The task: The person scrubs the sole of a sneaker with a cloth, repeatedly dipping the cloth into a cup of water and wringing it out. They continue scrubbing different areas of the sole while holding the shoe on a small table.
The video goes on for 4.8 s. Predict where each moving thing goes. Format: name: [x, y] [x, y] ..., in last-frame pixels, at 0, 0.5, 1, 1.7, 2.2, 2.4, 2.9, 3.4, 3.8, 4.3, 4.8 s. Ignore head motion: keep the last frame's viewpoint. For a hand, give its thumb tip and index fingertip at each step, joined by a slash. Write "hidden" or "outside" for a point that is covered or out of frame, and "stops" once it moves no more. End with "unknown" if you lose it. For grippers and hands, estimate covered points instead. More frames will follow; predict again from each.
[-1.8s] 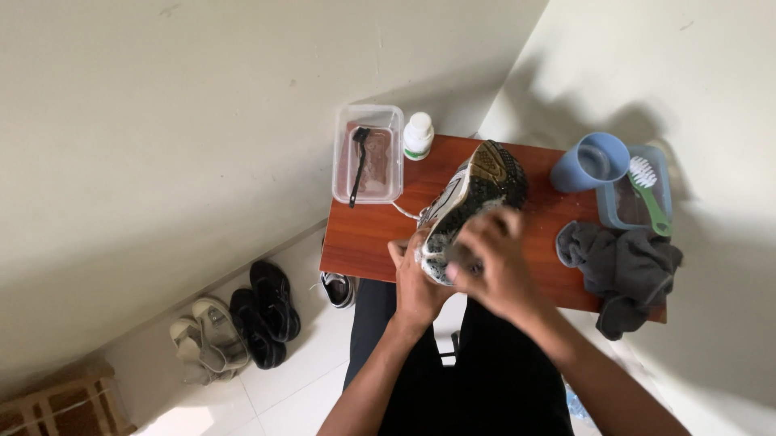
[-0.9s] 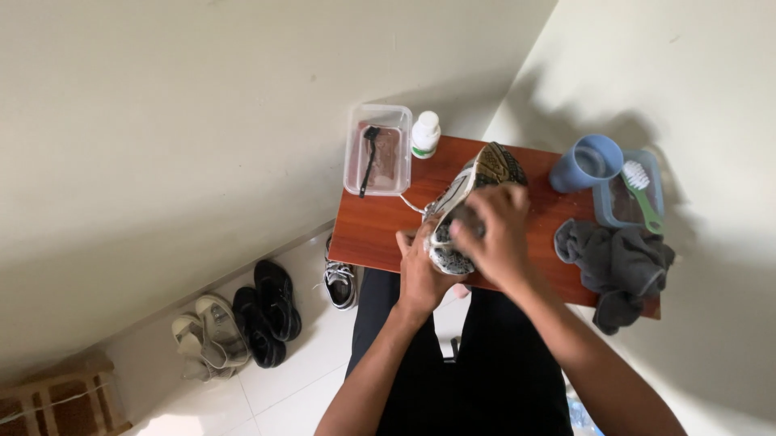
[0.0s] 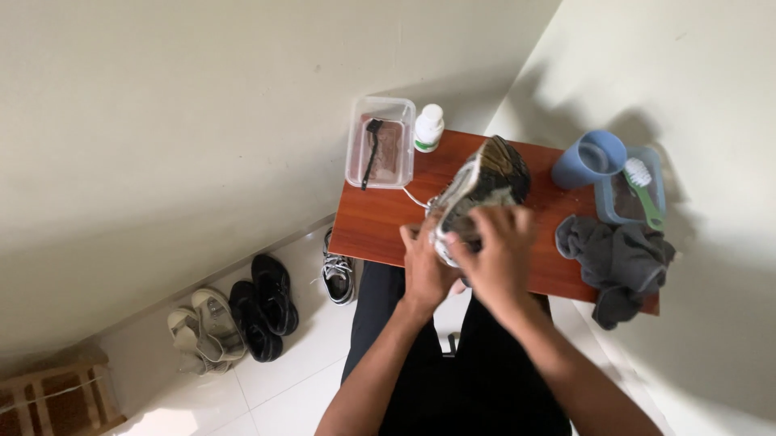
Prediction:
brown wooden scrub brush: [467, 235] [451, 240] [449, 236] [490, 249] [490, 261] [509, 271] [448, 235] [439, 235] [491, 251] [482, 248] [432, 231]
right hand: [448, 237]/[470, 216] [444, 251]/[447, 214] [459, 246]/[445, 227] [489, 262]/[485, 231] [490, 278]/[497, 243] [509, 284]/[516, 248] [454, 247]/[440, 220] [450, 243]/[434, 225] [496, 270]/[486, 234] [485, 267]/[483, 235] [440, 238]/[425, 215]

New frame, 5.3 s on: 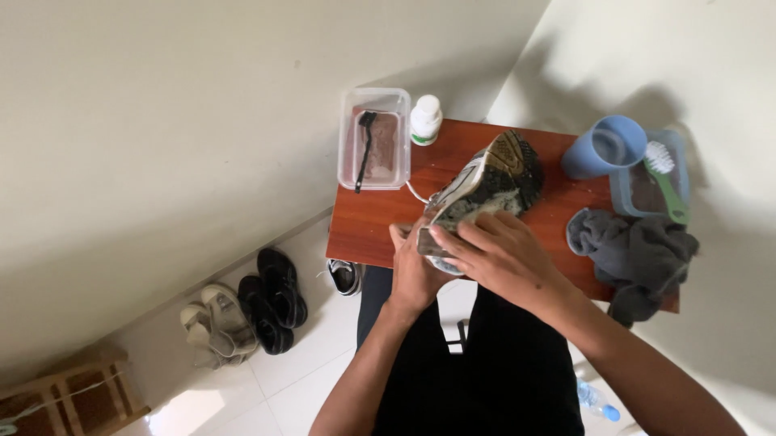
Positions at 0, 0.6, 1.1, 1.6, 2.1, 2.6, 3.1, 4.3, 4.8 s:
brown wooden scrub brush: [438, 242] [490, 263] [470, 260] [478, 243] [480, 220] [467, 244] [484, 230] [437, 257] [459, 243]
left hand: [471, 264]/[448, 215] [475, 264]/[447, 219] [477, 267]/[446, 215] [470, 259]/[446, 217] [472, 266]/[445, 217] [478, 264]/[446, 220] [478, 261]/[450, 220] [462, 250]/[438, 219] [472, 264]/[448, 219]
right hand: [445, 255]/[428, 229] [493, 284]/[484, 246] [470, 276]/[479, 242] [484, 263]/[480, 229] [498, 228]/[480, 207] [468, 263]/[460, 234] [471, 238]/[480, 214] [416, 265]/[432, 239] [458, 254]/[451, 227]

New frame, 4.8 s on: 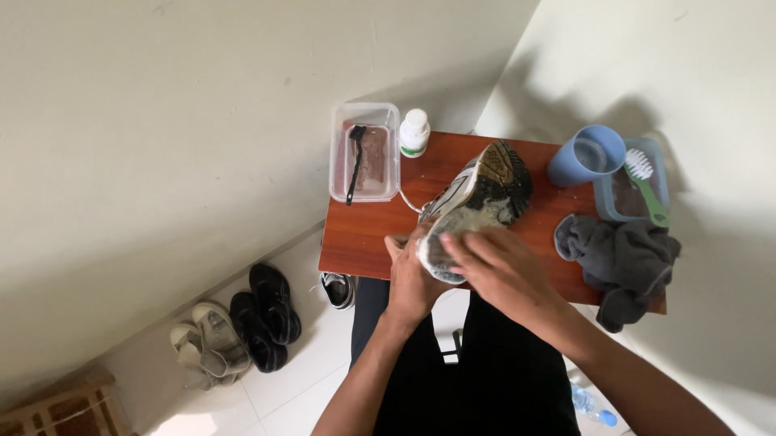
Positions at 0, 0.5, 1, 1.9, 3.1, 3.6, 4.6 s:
brown wooden scrub brush: [451, 252] [461, 255] [483, 269] [493, 293] [452, 232] [495, 246] [469, 223]
left hand: [465, 273]/[440, 228] [467, 273]/[438, 229] [473, 278]/[441, 222] [477, 278]/[445, 225] [458, 264]/[431, 216] stops
right hand: [450, 263]/[443, 236] [465, 264]/[453, 241] [480, 281]/[485, 246] [493, 307]/[502, 274] [445, 247]/[448, 212] [488, 258]/[497, 222] [469, 236]/[465, 202]

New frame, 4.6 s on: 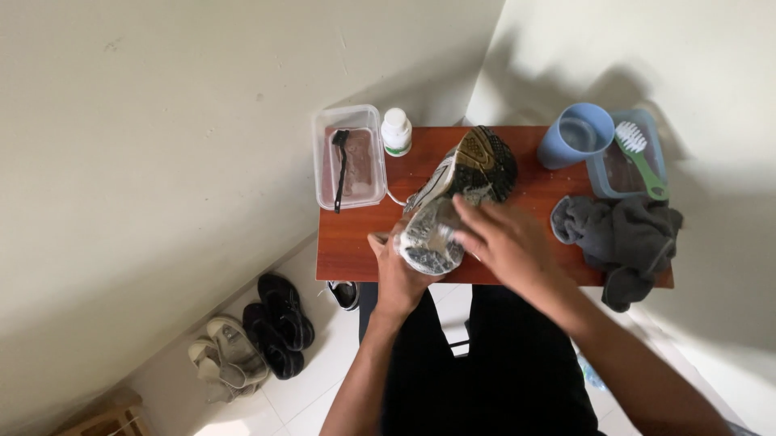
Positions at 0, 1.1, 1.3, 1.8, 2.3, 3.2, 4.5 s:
brown wooden scrub brush: [456, 218] [439, 227] [437, 227] [443, 196] [477, 220] [470, 230] [462, 243]
right hand: [458, 231]/[449, 197] [435, 244]/[425, 211] [441, 245]/[423, 212] [438, 211]/[439, 174] [475, 237]/[474, 203] [466, 242]/[480, 205] [463, 263]/[459, 226]

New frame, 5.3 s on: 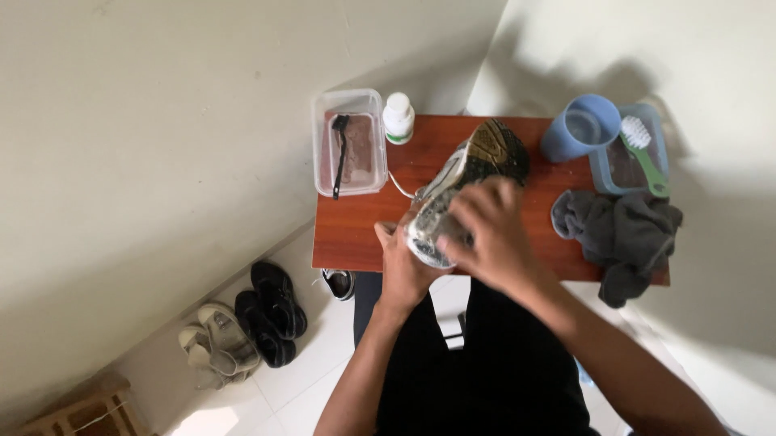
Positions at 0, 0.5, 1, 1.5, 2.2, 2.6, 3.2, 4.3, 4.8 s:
brown wooden scrub brush: [455, 229] [453, 238] [453, 235] [466, 225] [461, 232] [468, 218] [451, 241] [400, 245] [439, 244]
left hand: [468, 258]/[430, 208] [468, 256]/[432, 206] [469, 259]/[429, 209] [464, 266]/[428, 211] [463, 271]/[424, 217] [465, 269]/[426, 216] [467, 271]/[427, 218] [458, 267]/[428, 211] [457, 269]/[432, 211]
right hand: [438, 241]/[450, 211] [436, 249]/[447, 221] [436, 248]/[448, 219] [449, 234]/[464, 209] [443, 247]/[454, 216] [453, 225]/[469, 199] [433, 254]/[446, 223] [403, 256]/[391, 226] [440, 255]/[430, 226]

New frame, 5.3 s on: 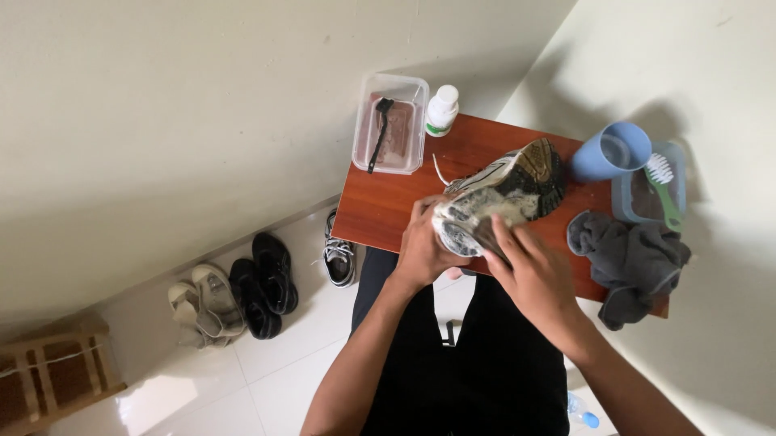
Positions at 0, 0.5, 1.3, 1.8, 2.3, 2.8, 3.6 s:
brown wooden scrub brush: [492, 239] [444, 222] [490, 243] [495, 217] [468, 219] [518, 200] [374, 212]
left hand: [475, 261]/[458, 205] [473, 254]/[461, 208] [476, 258]/[460, 200] [476, 255]/[463, 200] [476, 263]/[461, 203] [487, 271]/[453, 193] [362, 234]/[347, 211]
right hand: [486, 252]/[493, 217] [445, 233]/[445, 203] [487, 256]/[495, 222] [490, 229]/[500, 194] [461, 231]/[464, 197] [521, 218]/[532, 178] [394, 222]/[397, 203]

